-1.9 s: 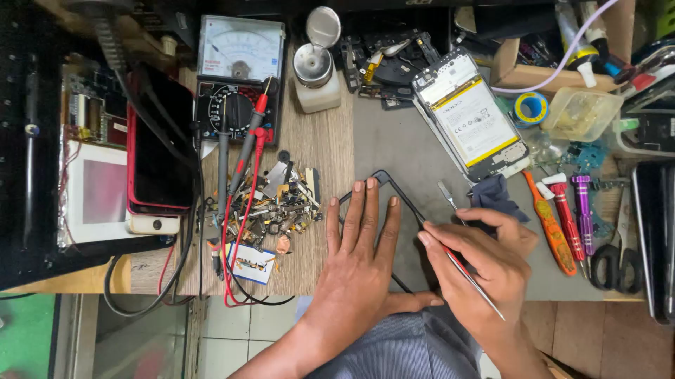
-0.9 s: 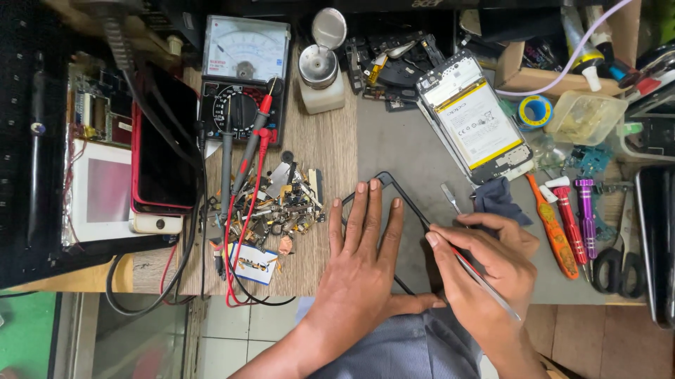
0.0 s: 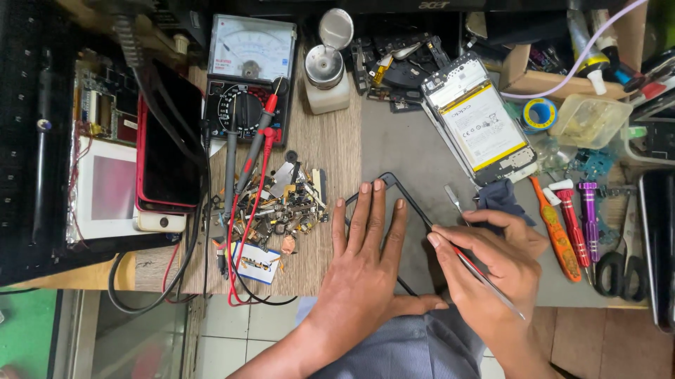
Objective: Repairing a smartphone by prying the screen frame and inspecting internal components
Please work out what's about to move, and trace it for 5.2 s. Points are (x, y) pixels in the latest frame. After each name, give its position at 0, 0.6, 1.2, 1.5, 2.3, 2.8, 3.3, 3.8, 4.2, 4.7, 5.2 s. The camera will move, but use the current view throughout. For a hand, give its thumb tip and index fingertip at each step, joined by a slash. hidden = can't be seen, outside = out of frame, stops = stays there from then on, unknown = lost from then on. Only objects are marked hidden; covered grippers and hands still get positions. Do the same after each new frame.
metal tweezers with red grip: (477, 272) (474, 274) (476, 278) (473, 274) (462, 261) (464, 265) (462, 269) (458, 260) stops
right hand: (434, 233)/(434, 233) (432, 237)/(434, 234) (435, 242)/(439, 238) (432, 238)/(434, 234) (420, 225)/(422, 223) (425, 230)/(424, 226) (425, 231)/(425, 225) (419, 224)/(419, 218) stops

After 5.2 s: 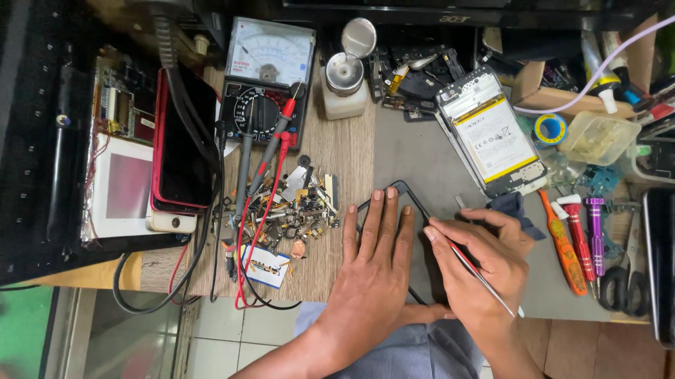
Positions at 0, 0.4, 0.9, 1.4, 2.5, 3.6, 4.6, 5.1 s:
metal tweezers with red grip: (471, 267) (468, 260) (468, 263) (465, 263) (459, 250) (463, 250) (460, 243) (461, 242)
right hand: (431, 230)/(431, 224) (427, 222)/(427, 218) (427, 224)/(428, 219) (426, 224)/(427, 217) (419, 210)/(420, 203) (422, 216)/(421, 206) (417, 206)/(417, 197) (418, 208)/(419, 198)

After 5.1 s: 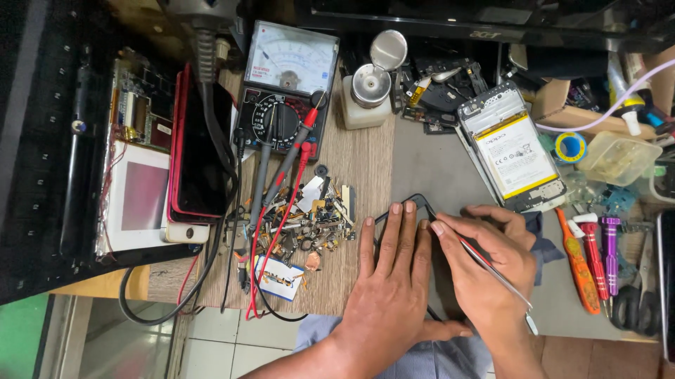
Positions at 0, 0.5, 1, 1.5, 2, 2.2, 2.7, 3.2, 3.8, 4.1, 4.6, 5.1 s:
black plastic phone frame: (437, 265) (436, 265) (436, 266) (436, 266) (436, 266) (437, 268) (441, 270) (465, 296) (470, 310) (476, 324) (473, 315) (471, 304)
metal tweezers with red grip: (483, 261) (485, 261) (486, 260) (487, 257) (468, 262) (470, 285) (489, 281) (535, 309) (544, 326) (555, 339) (555, 328) (549, 319)
left hand: (474, 336)/(426, 224) (474, 335)/(427, 222) (475, 334)/(427, 223) (471, 336)/(426, 221) (472, 337)/(426, 221) (473, 337)/(428, 222) (472, 313)/(435, 235) (446, 250)/(450, 221) (441, 258)/(456, 239) (459, 269)/(460, 249) (458, 258)/(453, 237) (442, 241)/(455, 226)
right hand: (439, 225)/(440, 215) (442, 223)/(441, 214) (442, 219)/(443, 214) (442, 217)/(444, 213) (452, 234)/(429, 216) (452, 244)/(437, 239) (461, 245)/(459, 237) (481, 274)/(498, 266) (485, 287)/(504, 281) (495, 295)/(516, 292) (488, 281)/(508, 276) (485, 274)/(505, 267)

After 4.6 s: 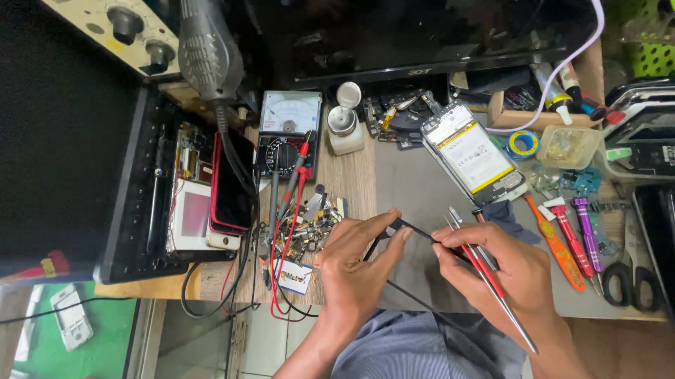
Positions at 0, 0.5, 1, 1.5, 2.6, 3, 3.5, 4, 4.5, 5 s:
black plastic phone frame: (423, 274) (423, 267) (421, 260) (415, 261) (416, 264) (414, 266) (415, 267) (418, 261) (413, 268) (417, 285)
metal tweezers with red grip: (490, 279) (490, 275) (493, 271) (485, 274) (472, 274) (471, 275) (473, 275) (484, 276) (494, 265) (497, 269)
left hand: (407, 231)/(395, 213) (398, 222)/(397, 206) (401, 229)/(367, 187) (403, 224)/(377, 205) (390, 230)/(392, 227) (396, 239)/(398, 234) (390, 235)/(393, 234) (397, 236)/(402, 225) (410, 242)/(420, 233) (413, 247)/(414, 229)

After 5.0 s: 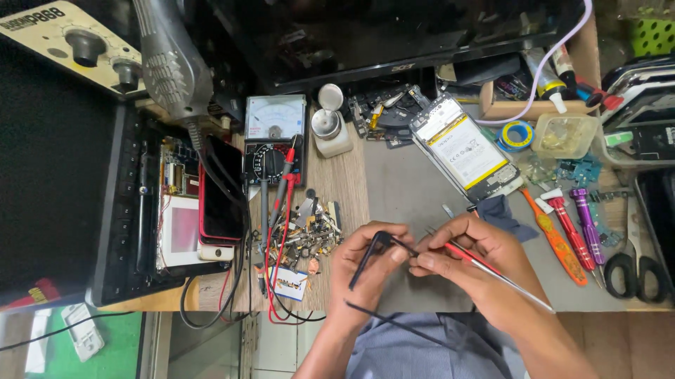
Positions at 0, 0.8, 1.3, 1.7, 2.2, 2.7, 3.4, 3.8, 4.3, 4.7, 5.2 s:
black plastic phone frame: (409, 288) (382, 269) (372, 256) (368, 263) (374, 256) (397, 212) (399, 212) (389, 237) (388, 250) (419, 267) (411, 261)
metal tweezers with red grip: (489, 270) (514, 296) (514, 296) (514, 298) (518, 291) (521, 293) (519, 299) (488, 329) (473, 342) (509, 275) (495, 279)
left hand: (403, 250)/(403, 231) (362, 226)/(362, 203) (424, 257)/(412, 231) (385, 243)/(402, 235) (397, 236)/(413, 220) (433, 266)/(434, 256) (408, 246)/(415, 229) (396, 241)/(401, 216) (384, 238)/(400, 216) (441, 281)/(459, 248) (435, 265)/(452, 305)
right hand: (424, 259)/(432, 250) (454, 283)/(459, 277) (449, 275)/(459, 269) (449, 277)/(461, 270) (446, 268)/(470, 265) (468, 250)/(490, 254) (469, 256)/(499, 262) (441, 294)/(469, 304) (420, 318)/(454, 324) (466, 238)/(455, 228) (426, 248)/(434, 266)

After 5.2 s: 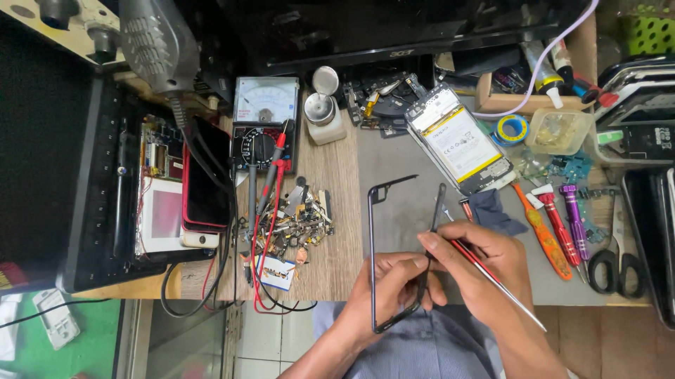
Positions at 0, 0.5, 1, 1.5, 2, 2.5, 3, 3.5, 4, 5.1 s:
black plastic phone frame: (403, 253) (422, 266) (405, 249) (401, 263) (406, 266) (402, 262) (402, 265) (412, 268) (413, 251) (459, 265)
metal tweezers with red grip: (487, 272) (496, 272) (500, 271) (497, 284) (496, 282) (490, 279) (490, 280) (489, 277) (477, 269) (473, 271)
left hand: (427, 257)/(442, 297) (422, 273)/(452, 272) (420, 279)/(454, 274) (422, 267)/(451, 280) (420, 272)/(447, 277) (417, 268)/(444, 282) (415, 268)/(443, 276) (420, 255)/(441, 274) (420, 260)/(438, 244) (424, 271)/(430, 245)
right hand: (420, 239)/(426, 258) (431, 240)/(419, 245) (432, 235)/(418, 245) (430, 248)/(419, 256) (428, 246)/(417, 257) (425, 246)/(414, 257) (425, 244)/(414, 259) (427, 244)/(427, 269) (424, 258)/(414, 228) (426, 255)/(419, 250)

